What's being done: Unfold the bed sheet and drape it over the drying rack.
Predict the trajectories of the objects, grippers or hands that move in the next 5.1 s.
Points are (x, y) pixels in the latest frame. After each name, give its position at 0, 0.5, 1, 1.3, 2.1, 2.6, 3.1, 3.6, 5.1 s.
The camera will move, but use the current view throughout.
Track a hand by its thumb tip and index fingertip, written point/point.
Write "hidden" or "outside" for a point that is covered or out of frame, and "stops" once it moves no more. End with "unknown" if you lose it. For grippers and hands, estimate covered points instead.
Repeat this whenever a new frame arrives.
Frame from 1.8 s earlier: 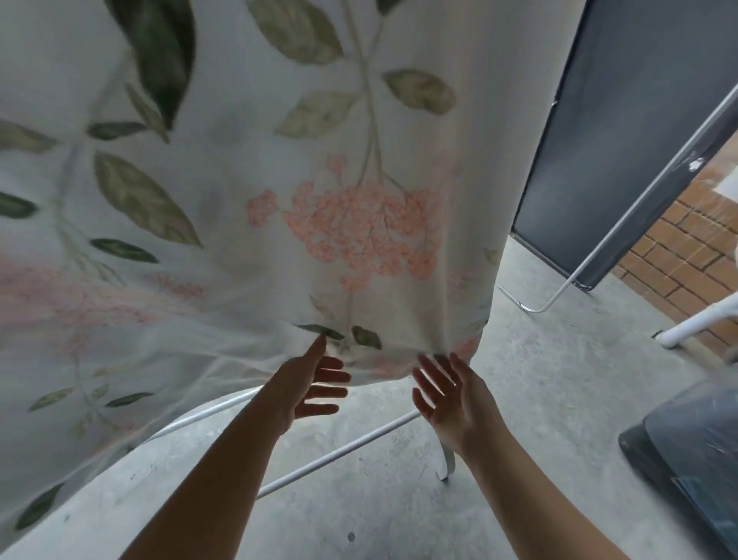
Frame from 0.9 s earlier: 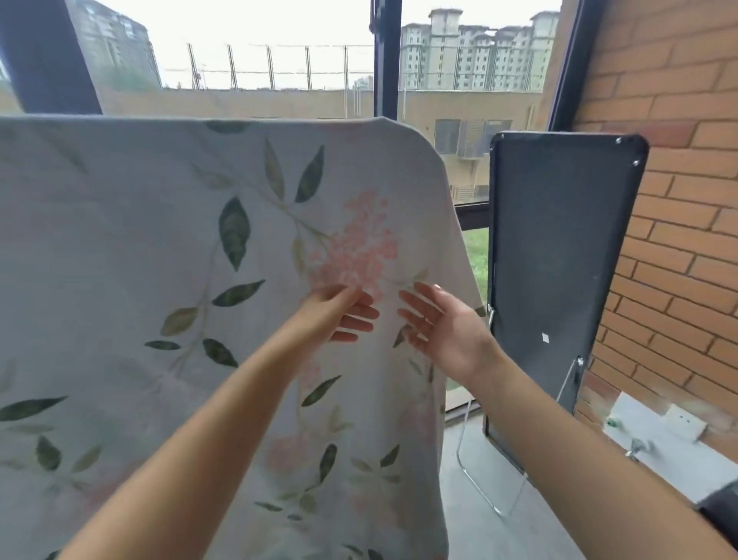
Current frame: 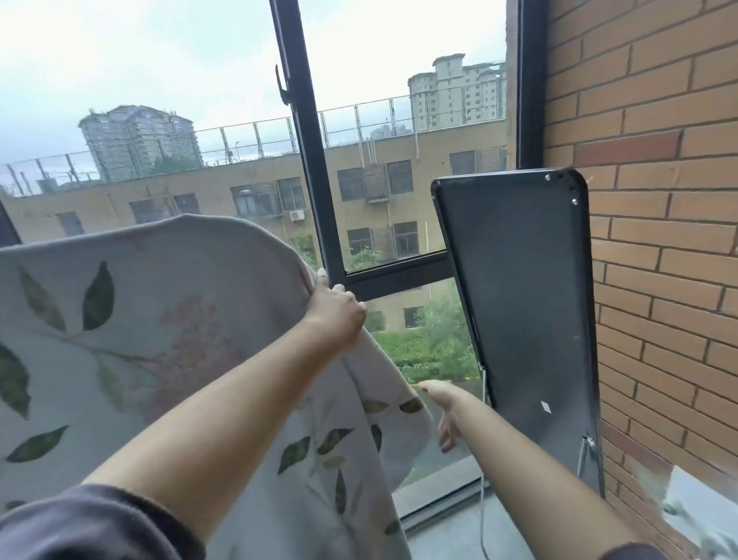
white floral bed sheet: (208, 393) (259, 388) (334, 355) (327, 335) (312, 315) (296, 322) (255, 344) (133, 371) outside
left hand: (347, 318)/(351, 311) (369, 322)/(384, 321) (379, 245)/(361, 230) (340, 205)/(341, 212) (232, 184)/(222, 205) (230, 181)/(214, 230) (229, 181)/(223, 207) (222, 187)/(215, 205) outside
right hand: (419, 387)/(434, 411) (448, 339)/(443, 331) (544, 225)/(539, 216) (548, 186)/(542, 183) (515, 159)/(504, 161) (521, 144)/(509, 158) (455, 217)/(446, 212) (261, 242)/(260, 235) outside/(43, 258)

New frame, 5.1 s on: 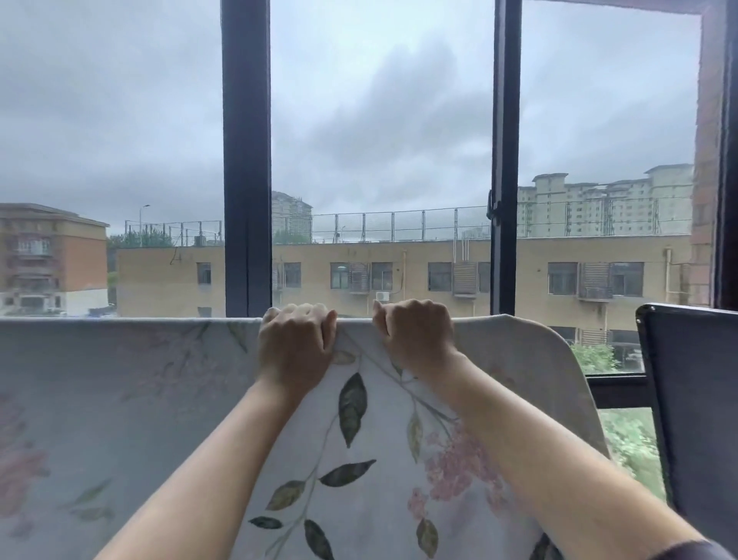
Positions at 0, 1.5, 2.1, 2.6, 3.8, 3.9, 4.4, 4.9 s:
white floral bed sheet: (311, 439) (137, 450) (13, 450) outside outside outside outside outside
left hand: (328, 309)/(316, 336) (50, 309)/(55, 330) outside/(8, 332) outside outside outside outside outside
right hand: (375, 298)/(392, 326) (240, 298)/(267, 329) (93, 297)/(124, 331) outside/(34, 330) outside outside outside outside

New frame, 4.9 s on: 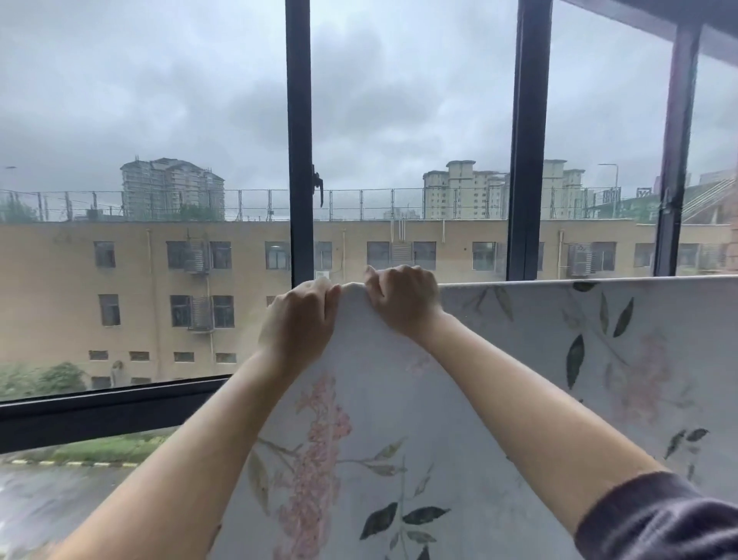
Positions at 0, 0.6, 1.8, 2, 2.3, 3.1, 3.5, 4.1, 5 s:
white floral bed sheet: (473, 421) (437, 453) (361, 439) (355, 429) (347, 419) (327, 409) (324, 415) (355, 421) (369, 420)
left hand: (333, 278)/(322, 303) (223, 411)/(243, 455) (3, 294)/(43, 299) outside/(8, 278) outside outside outside (1, 282)/(17, 298) (57, 354)/(66, 350)
right hand: (368, 263)/(382, 290) (293, 300)/(315, 325) (291, 278)/(306, 296) (292, 276)/(310, 302) (298, 266)/(320, 294) (147, 297)/(160, 309) (225, 294)/(264, 300) (314, 273)/(349, 301) (325, 270)/(349, 302)

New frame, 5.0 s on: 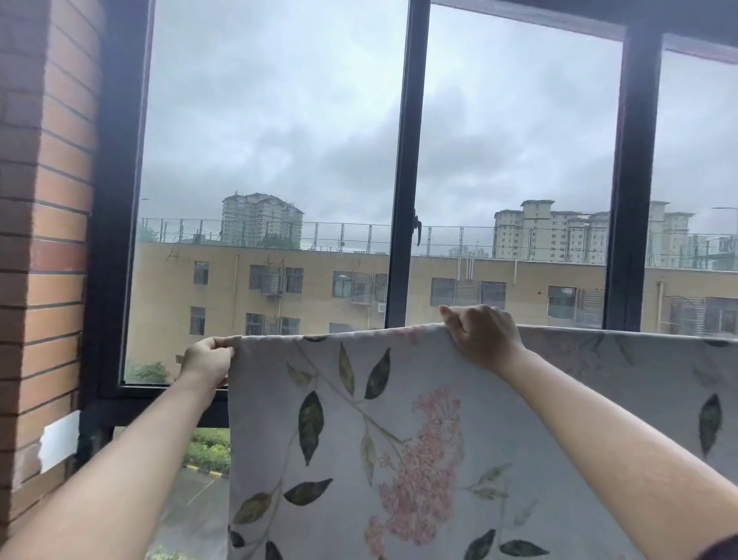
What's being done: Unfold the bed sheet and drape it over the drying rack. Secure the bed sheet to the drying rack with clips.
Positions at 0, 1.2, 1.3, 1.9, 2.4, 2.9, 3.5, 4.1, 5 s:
white floral bed sheet: (479, 445) (573, 454) (559, 463) (466, 508) (411, 537) (471, 554) (487, 554) (456, 558) outside
large light blue clip: hidden hidden hidden hidden hidden (327, 553) (340, 544) (276, 537) (296, 537)
left hand: (230, 350)/(238, 347) (376, 379)/(385, 370) (348, 417)/(359, 406) outside/(300, 559) (272, 516)/(297, 522) (317, 557)/(337, 523) (332, 551)/(332, 508) (242, 557)/(246, 518) outside/(284, 536)
right hand: (445, 304)/(463, 334) (459, 327)/(455, 323) (449, 355)/(443, 323) (296, 534)/(300, 495) outside/(297, 523) (389, 557)/outside (412, 528)/(395, 534) (406, 532)/(397, 514) outside/(297, 546)

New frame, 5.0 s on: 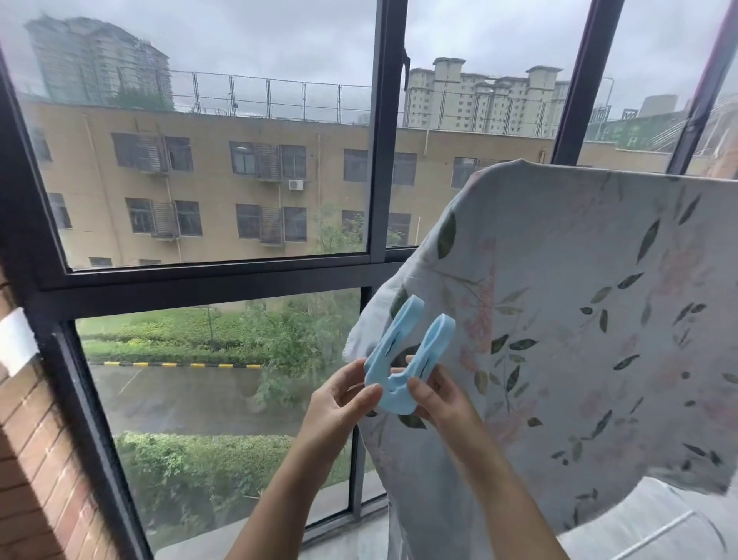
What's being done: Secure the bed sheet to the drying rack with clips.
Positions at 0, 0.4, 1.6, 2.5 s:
white floral bed sheet: (553, 346) (553, 346) (572, 322) (593, 329)
large light blue clip: (406, 356) (442, 393) (492, 424) (525, 402)
large light blue clip: hidden hidden (428, 408) (456, 417)
left hand: (389, 389)/(380, 360) (335, 372)/(332, 363) (443, 454)/(427, 429) (483, 446)/(418, 418)
right hand: (403, 373)/(400, 363) (433, 388)/(428, 392) (478, 405)/(479, 408) (516, 385)/(514, 384)

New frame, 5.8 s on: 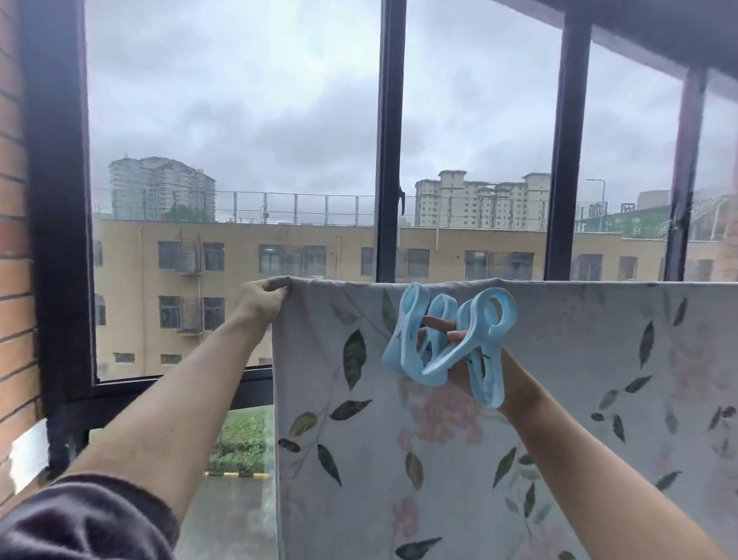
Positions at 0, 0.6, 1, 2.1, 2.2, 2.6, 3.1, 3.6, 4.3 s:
white floral bed sheet: (507, 421) (562, 421) (597, 420) (609, 394) stops
large light blue clip: (479, 344) (539, 347) (575, 349) (575, 355) (584, 352) (612, 339) (620, 302) (591, 245) (531, 265)
large light blue clip: (415, 335) (476, 339) (512, 341) (540, 361) (546, 363) (584, 368) (535, 339) (489, 339) (489, 341)

